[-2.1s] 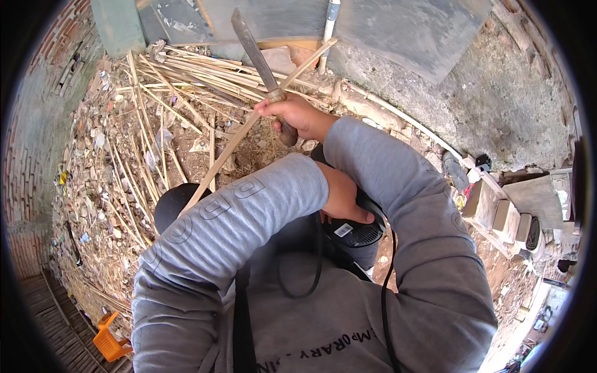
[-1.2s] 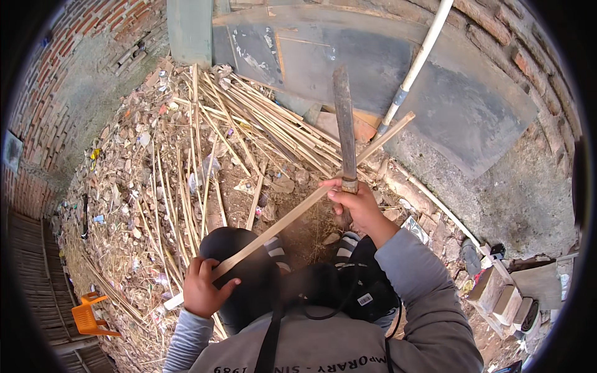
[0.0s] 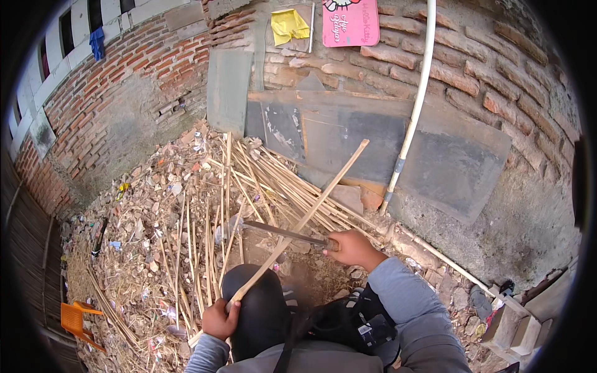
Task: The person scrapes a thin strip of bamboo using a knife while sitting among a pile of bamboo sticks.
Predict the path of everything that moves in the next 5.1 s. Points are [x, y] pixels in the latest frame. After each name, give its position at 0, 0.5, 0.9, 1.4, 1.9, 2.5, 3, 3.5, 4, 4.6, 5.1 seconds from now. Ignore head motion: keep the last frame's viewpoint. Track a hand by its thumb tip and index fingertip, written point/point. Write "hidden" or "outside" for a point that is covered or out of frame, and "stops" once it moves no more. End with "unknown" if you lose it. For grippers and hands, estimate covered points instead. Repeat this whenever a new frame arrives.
long knife with wooden handle: [292, 235] [320, 225] [326, 218] [311, 220] [310, 218] [303, 222] [333, 217] [305, 213] [296, 221] [292, 242] [324, 210]
thin bamboo strip: [290, 237] [285, 247] [284, 253] [280, 248] [285, 252] [287, 247] [287, 252] [283, 245] [279, 241] [282, 257] [280, 248]
left hand: [239, 303]/[227, 310] [221, 312]/[220, 323] [222, 310]/[217, 320] [224, 308]/[219, 314] [229, 300]/[220, 311] [225, 305]/[219, 317] [228, 305]/[221, 316] [227, 305]/[219, 316] [228, 308]/[220, 321] stops
right hand: [325, 252]/[328, 240] [337, 240]/[338, 232] [341, 237]/[342, 229] [339, 238]/[341, 228] [337, 237]/[343, 228] [330, 242]/[336, 231] [343, 233]/[344, 222] [339, 233]/[339, 224] [332, 240]/[333, 229] [332, 250]/[330, 240] [335, 228]/[336, 216]

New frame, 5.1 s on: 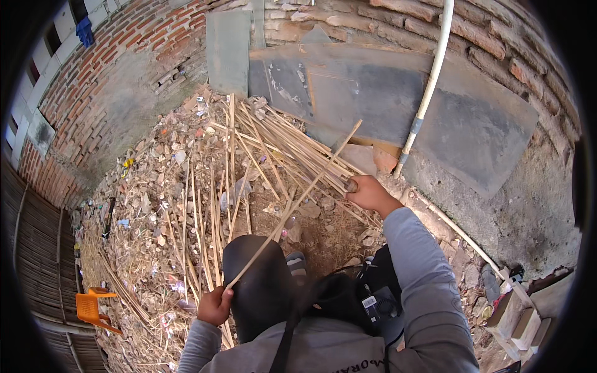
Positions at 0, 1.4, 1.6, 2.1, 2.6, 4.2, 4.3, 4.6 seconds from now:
long knife with wooden handle: [332, 175] [343, 175] [288, 208] [289, 210] [304, 181] [285, 206] [286, 210] [320, 187]
right hand: [344, 196]/[346, 182] [353, 192]/[355, 184] [335, 209]/[337, 201] [335, 211]/[333, 199] [338, 198]/[344, 185] [337, 211]/[335, 201] [337, 212]/[335, 202] [344, 204]/[340, 194]

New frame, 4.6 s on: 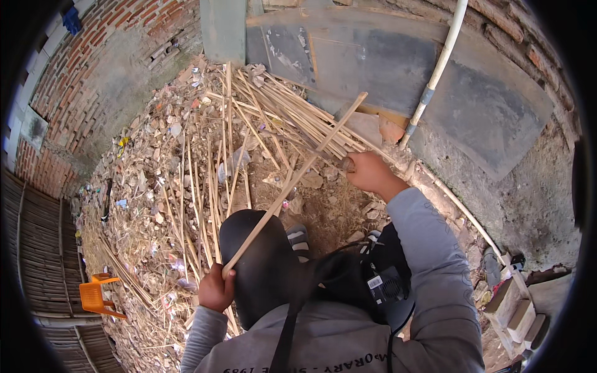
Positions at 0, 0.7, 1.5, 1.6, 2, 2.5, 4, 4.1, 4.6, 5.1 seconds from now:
long knife with wooden handle: [326, 157] [349, 145] [340, 146] [357, 140] [346, 138] [343, 150] [297, 159] [303, 167] [318, 143] [365, 130]
left hand: [233, 271]/[223, 270] [230, 266]/[222, 275] [227, 266]/[224, 275] [227, 265]/[222, 274] [225, 264]/[224, 274] [217, 286]/[216, 294] [205, 281]/[204, 288] [206, 281]/[206, 288] [205, 279]/[203, 286] [200, 288]/[201, 295]
right hand: [352, 175]/[348, 164] [359, 165]/[359, 155] [355, 163]/[355, 154] [363, 157]/[365, 149] [358, 157]/[359, 146] [357, 167]/[356, 156] [351, 169]/[347, 157] [354, 169]/[351, 157] [359, 161]/[359, 151] [371, 152]/[374, 142]

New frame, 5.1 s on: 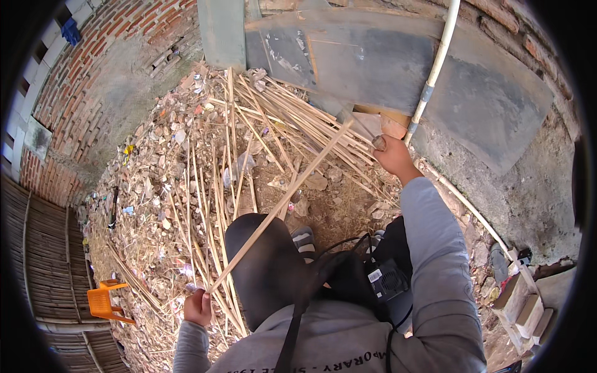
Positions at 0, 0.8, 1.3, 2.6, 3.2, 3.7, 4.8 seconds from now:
long knife with wooden handle: [365, 130] [298, 161] [276, 194] [322, 155] [274, 185] [292, 159] [316, 152]
left hand: [208, 292]/[208, 299] [236, 281]/[233, 289] [235, 282]/[230, 291] [236, 277]/[230, 288] [234, 277]/[231, 288] [236, 274]/[232, 286] [236, 272]/[232, 284]
right hand: [372, 151]/[375, 141] [343, 183]/[336, 169] [329, 187]/[328, 178] [344, 179]/[343, 170] [324, 191]/[324, 181] [332, 185]/[331, 177] [335, 176]/[335, 164]

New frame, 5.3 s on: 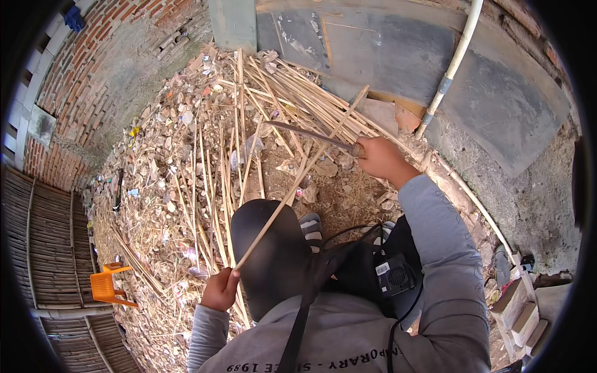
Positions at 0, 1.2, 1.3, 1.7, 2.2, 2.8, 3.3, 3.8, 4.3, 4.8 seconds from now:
long knife with wooden handle: [320, 137] [338, 133] [321, 133] [309, 145] [296, 160] [352, 136] [311, 146] [296, 164] [288, 185] [289, 172]
right hand: [358, 161]/[355, 152] [358, 155]/[356, 147] [354, 161]/[352, 153] [353, 166]/[352, 158] [352, 171]/[346, 156] [365, 155]/[364, 140] [357, 163]/[355, 152] [350, 173]/[346, 161] [347, 183]/[342, 172] [346, 175]/[342, 164]

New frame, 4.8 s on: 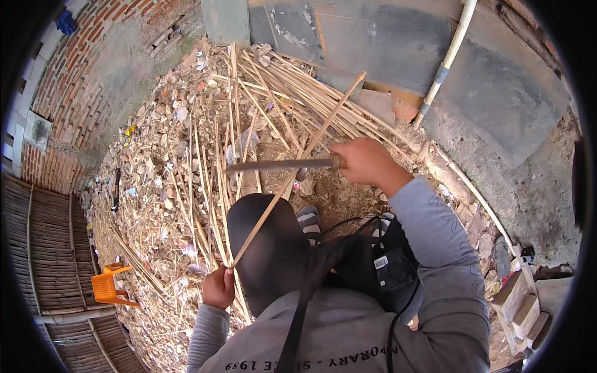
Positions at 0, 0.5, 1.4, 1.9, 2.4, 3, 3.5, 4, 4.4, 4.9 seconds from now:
long knife with wooden handle: [287, 164] [299, 141] [286, 163] [274, 166] [286, 160] [293, 151] [305, 144] [340, 122] [336, 114] [309, 131]
thin bamboo strip: [288, 182] [287, 183] [292, 185] [277, 174] [282, 183] [286, 190] [290, 189] [290, 191] [289, 189] [285, 184]
left hand: [230, 268]/[230, 278] [229, 266]/[228, 277] [232, 265]/[230, 276] [231, 266]/[233, 277] [231, 267]/[229, 278] [229, 269]/[225, 281] [229, 267]/[224, 278] [220, 274]/[216, 285] stops
right hand: [346, 167]/[342, 156] [348, 159]/[344, 147] [338, 175]/[333, 162] [332, 177]/[325, 164] [339, 168]/[337, 156] [346, 166]/[344, 155] [358, 158]/[356, 149] [363, 147]/[364, 136] [367, 142]/[366, 130] [364, 142]/[363, 129]

